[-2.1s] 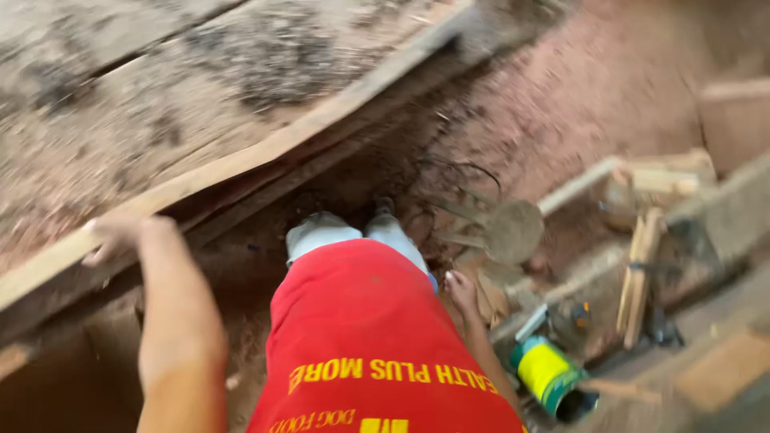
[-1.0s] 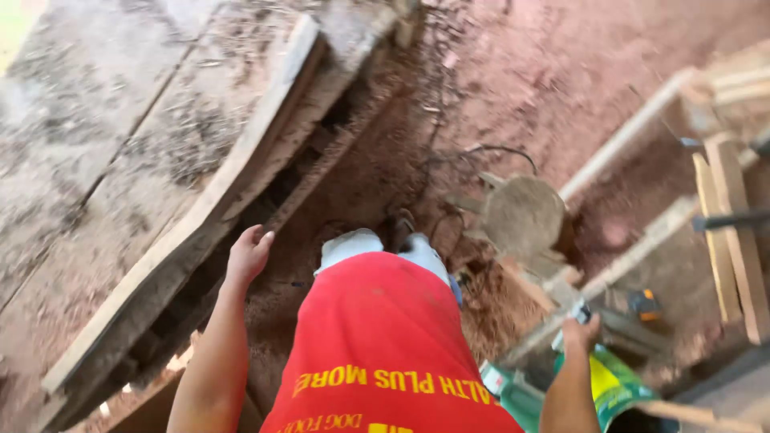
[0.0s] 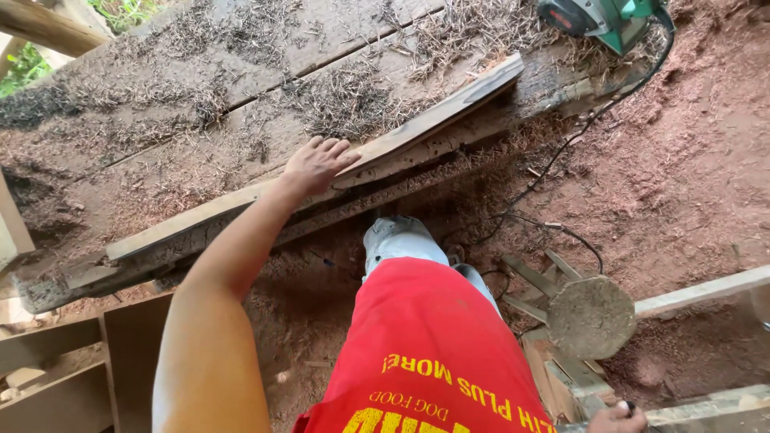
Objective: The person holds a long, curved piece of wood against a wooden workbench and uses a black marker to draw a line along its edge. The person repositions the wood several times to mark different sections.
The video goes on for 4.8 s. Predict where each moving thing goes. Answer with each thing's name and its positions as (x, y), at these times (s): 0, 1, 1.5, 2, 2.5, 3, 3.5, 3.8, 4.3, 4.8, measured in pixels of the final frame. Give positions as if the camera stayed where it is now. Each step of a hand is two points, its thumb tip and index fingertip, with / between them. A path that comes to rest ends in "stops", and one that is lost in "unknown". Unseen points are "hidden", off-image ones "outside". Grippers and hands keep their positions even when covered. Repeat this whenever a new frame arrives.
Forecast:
long curved wood piece: (325, 171) (304, 172) (323, 172) (327, 164) (331, 162) (337, 169) (339, 172) (335, 172) stops
black marker pen: hidden (501, 256) (549, 64) (551, 42) (551, 33) (570, 17) (575, 10) (573, 14) stops
left hand: (333, 170)/(357, 153) (320, 172)/(324, 168) (287, 163)/(291, 141) (291, 169)/(295, 154) (293, 168)/(297, 154) (305, 164)/(308, 150) stops

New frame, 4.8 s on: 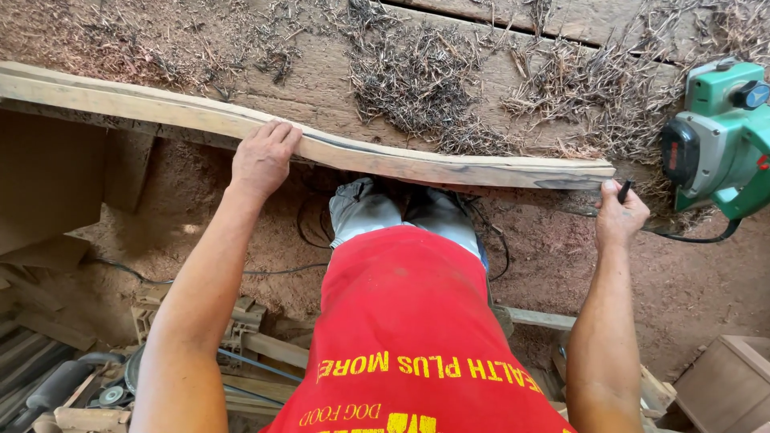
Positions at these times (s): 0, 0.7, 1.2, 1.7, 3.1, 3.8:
black marker pen: (623, 192) (620, 193) (617, 195) (614, 199) (616, 203) (608, 201)
left hand: (286, 147)/(296, 130) (287, 141)/(298, 128) (287, 135)/(290, 131) (281, 136)/(288, 128) (278, 137)/(284, 127) (277, 151)/(284, 140)

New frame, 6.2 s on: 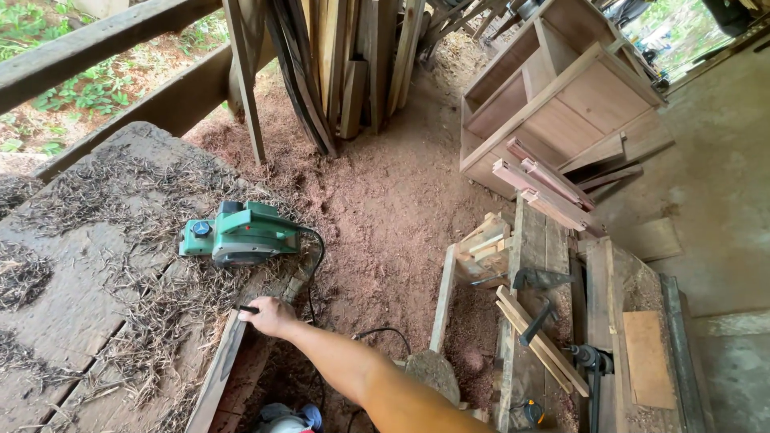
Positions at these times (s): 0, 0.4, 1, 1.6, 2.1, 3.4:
long curved wood piece: (214, 379) (208, 396) outside outside outside outside
black marker pen: (248, 309) (241, 313) (250, 264) (244, 262) (223, 277) (208, 274)
right hand: (240, 317)/(246, 320) (231, 320)/(240, 318) (237, 269)/(247, 273) (232, 271)/(236, 267) (209, 285)/(213, 282) (206, 284)/(206, 283)

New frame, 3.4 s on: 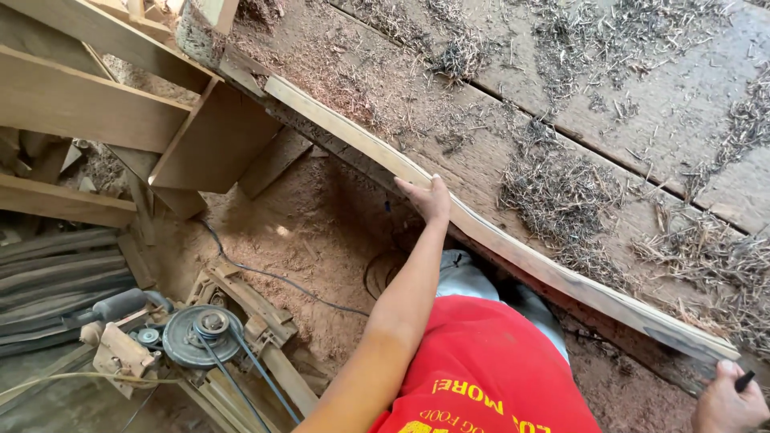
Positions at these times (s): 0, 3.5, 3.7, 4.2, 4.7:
long curved wood piece: (463, 221) (396, 161) (407, 148) (390, 118) (388, 110)
black marker pen: (744, 381) (651, 218) (444, 133) (326, 74) (326, 68)
left hand: (435, 176)/(393, 180) (401, 168)/(384, 171) (416, 156)/(398, 159) (423, 133)/(399, 137) (424, 125)/(400, 131)
right hand: (726, 370)/(723, 367) (603, 188)/(602, 206) (439, 141)/(442, 128) (319, 89)/(328, 59) (321, 79)/(330, 63)

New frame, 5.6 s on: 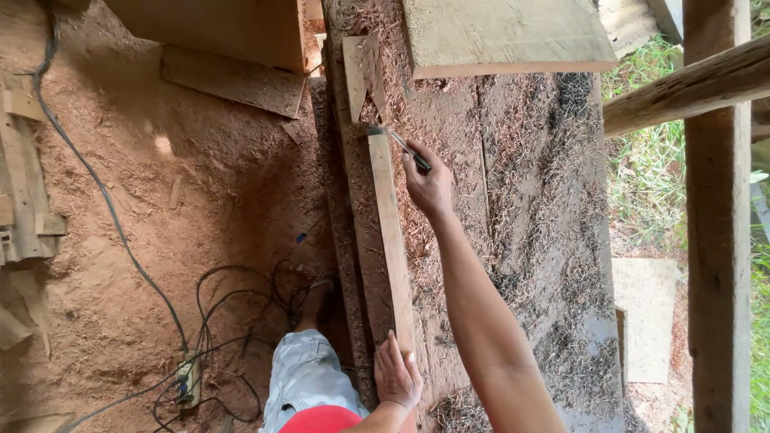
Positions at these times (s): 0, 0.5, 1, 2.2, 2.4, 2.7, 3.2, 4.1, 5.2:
long curved wood piece: (403, 319) (399, 318) (403, 319) (397, 333) (401, 330) (417, 338) (420, 364) (408, 385) (393, 393)
black marker pen: (411, 154) (412, 170) (434, 311) (418, 245) (438, 307) (459, 374) outside outside outside
right hand: (406, 160)/(407, 148) (407, 172)/(407, 171) (427, 307)/(427, 300) (412, 244)/(410, 243) (431, 305)/(432, 299) (454, 374)/(453, 366) outside outside outside

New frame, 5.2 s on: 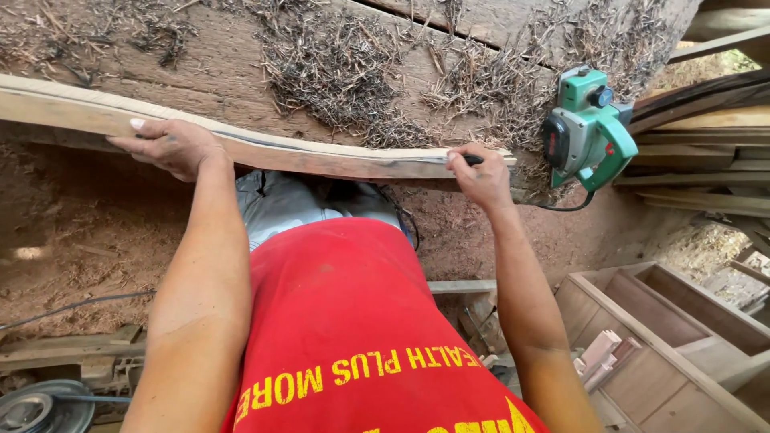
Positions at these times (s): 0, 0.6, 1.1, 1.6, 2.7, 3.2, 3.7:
long curved wood piece: (235, 146) (240, 153) (239, 153) (225, 150) (230, 145) (240, 109) (285, 113)
black marker pen: (460, 159) (516, 169) (550, 176) (537, 182) (579, 192) (494, 206) (452, 165)
left hand: (135, 128)/(106, 138) (129, 132)/(99, 142) (123, 129)/(89, 135) (116, 129)/(103, 126) (108, 116)/(103, 109) (125, 50)/(95, 56) (139, 29)/(105, 36)
right hand: (451, 155)/(449, 155) (507, 163)/(503, 163) (541, 168)/(536, 170) (530, 175)/(526, 175) (574, 188)/(573, 186) (492, 211)/(497, 207) (449, 154)/(455, 161)

